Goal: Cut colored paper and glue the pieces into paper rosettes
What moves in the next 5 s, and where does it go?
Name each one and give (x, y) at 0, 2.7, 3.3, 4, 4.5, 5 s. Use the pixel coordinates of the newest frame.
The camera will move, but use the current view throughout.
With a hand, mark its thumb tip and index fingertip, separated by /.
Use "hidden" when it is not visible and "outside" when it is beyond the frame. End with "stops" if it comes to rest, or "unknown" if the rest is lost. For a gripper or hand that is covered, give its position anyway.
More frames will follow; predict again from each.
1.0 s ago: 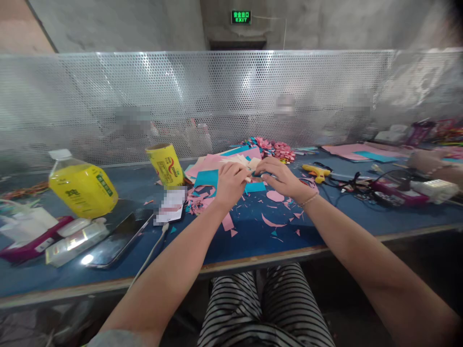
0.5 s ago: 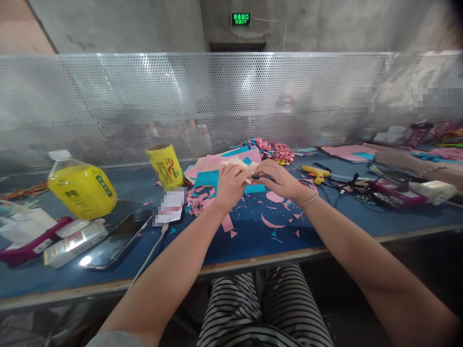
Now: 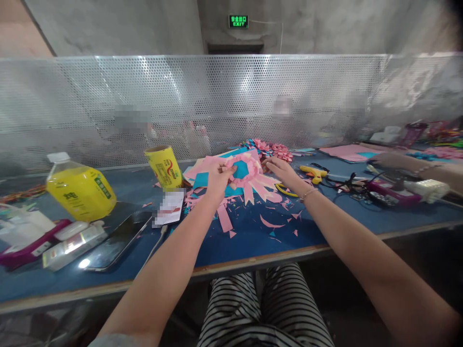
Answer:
pink and blue paper rosette: (243, 174) (243, 200) stops
yellow hot glue gun: (313, 173) (279, 153) (265, 161) (264, 160) (264, 161) (292, 160)
left hand: (237, 166)/(230, 169) (225, 181)/(227, 177) (231, 176)/(231, 179) (232, 176)/(232, 179) (231, 174)/(231, 177) (232, 173)/(231, 173)
right hand: (267, 164)/(263, 166) (274, 164)/(280, 155) (264, 171)/(270, 164) (265, 171)/(270, 165) (265, 172)/(269, 165) (292, 166)/(298, 163)

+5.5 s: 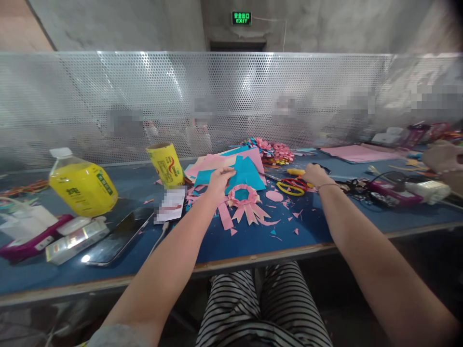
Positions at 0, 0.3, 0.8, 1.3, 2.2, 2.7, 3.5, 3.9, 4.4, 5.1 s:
small blue paper strip: (239, 167) (242, 166) (245, 174) (246, 175) (246, 172) (248, 172) (249, 170) stops
left hand: (236, 173)/(232, 172) (238, 172)/(234, 172) (246, 174)/(241, 173) (245, 173)/(241, 172) (244, 174)/(244, 172) (246, 174)/(245, 172) (249, 174)/(249, 175) (251, 170)/(248, 173) (253, 174)/(249, 177) (252, 174)/(249, 178)
right hand: (297, 173)/(299, 170) (263, 174)/(257, 165) (249, 178)/(243, 176) (249, 178)/(248, 180) (248, 174)/(251, 179) (249, 171)/(253, 176) (251, 169)/(257, 171) (253, 168)/(256, 170) stops

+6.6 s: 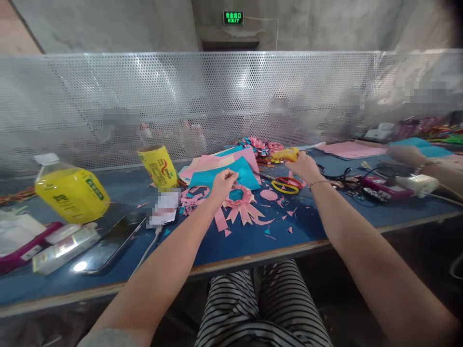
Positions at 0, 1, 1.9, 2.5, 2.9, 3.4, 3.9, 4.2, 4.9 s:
pink and blue paper rosette: (238, 199) (238, 199) (238, 199) (238, 199) (239, 197) (241, 191) (243, 187) stops
yellow hot glue gun: (287, 155) (262, 156) (300, 168) (304, 173) stops
small blue paper strip: (241, 173) (241, 172) (240, 168) (247, 166) (255, 161) (263, 156) (262, 155) (261, 159) (258, 165)
left hand: (239, 174)/(236, 178) (239, 174)/(235, 178) (234, 175)/(237, 169) (243, 186)/(252, 173) (238, 193)/(231, 192) (238, 183)/(236, 178) (240, 179)/(235, 163) (240, 178)/(235, 158) (239, 177)/(239, 166)
right hand: (287, 164)/(291, 159) (268, 165)/(270, 154) (296, 171)/(304, 165) (250, 169)/(254, 170) (255, 165)/(261, 167) (263, 161)/(270, 161) (266, 160)/(271, 155) (264, 160)/(268, 156) (260, 164)/(262, 159)

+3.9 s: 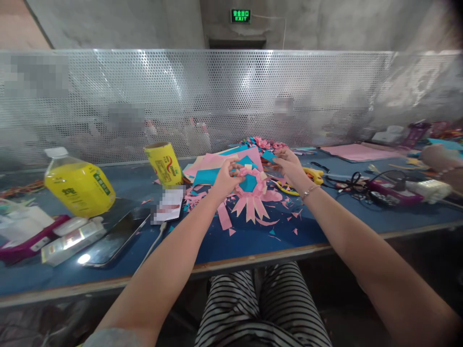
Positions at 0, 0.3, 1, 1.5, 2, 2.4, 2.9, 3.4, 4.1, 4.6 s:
pink and blue paper rosette: (249, 186) (250, 183) (249, 182) (248, 180) (248, 180) (248, 181) (247, 182) (247, 181) (248, 180) (247, 165)
small blue paper strip: (268, 155) (267, 159) (263, 164) (262, 165) hidden hidden hidden hidden hidden (253, 172)
left hand: (245, 178)/(240, 162) (245, 177)/(241, 157) (244, 177)/(244, 165) (243, 174)/(241, 166) (244, 174)/(238, 169) (243, 176)/(235, 171) (243, 176)/(234, 172) (242, 176)/(233, 171) (242, 174)/(238, 171) (238, 172)/(243, 177)
right hand: (272, 159)/(277, 155) (270, 160)/(273, 156) (266, 164)/(268, 159) (263, 165)/(265, 161) (260, 169)/(260, 165) (260, 170)/(260, 166) (259, 172)/(259, 168) (261, 172)/(258, 167) (258, 177)/(255, 170) (260, 174)/(257, 173)

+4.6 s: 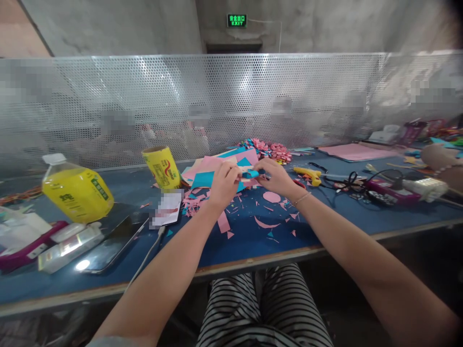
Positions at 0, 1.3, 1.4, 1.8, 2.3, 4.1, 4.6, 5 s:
pink and blue paper rosette: (245, 168) (242, 167) (242, 167) (244, 170) (250, 162) (256, 190) stops
large blue paper sheet: (210, 179) (210, 179) (210, 179) (210, 179) (210, 179) hidden (226, 177) (224, 172)
left hand: (236, 174)/(241, 179) (239, 174)/(242, 181) (239, 174)/(242, 181) (239, 173)/(242, 179) (231, 164)/(222, 155) unknown
right hand: (258, 176)/(255, 175) (258, 179)/(252, 173) (258, 179)/(252, 173) (258, 179)/(253, 173) (257, 167)/(264, 163) (284, 191)/(286, 191) (278, 186)/(282, 186) (277, 182)/(283, 181)

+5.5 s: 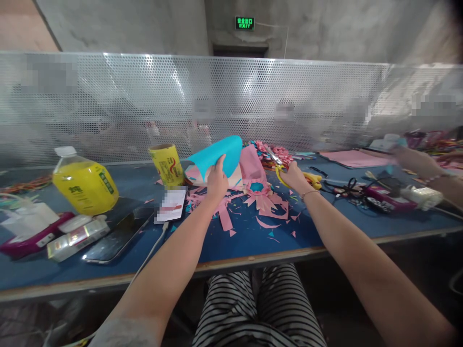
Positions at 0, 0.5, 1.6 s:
large blue paper sheet: (218, 157) (240, 171) (216, 140)
left hand: (222, 172)/(223, 155) (234, 187)/(234, 178) (230, 169)/(219, 145)
right hand: (277, 170)/(286, 167) (275, 159)/(280, 164) (275, 160)/(276, 166)

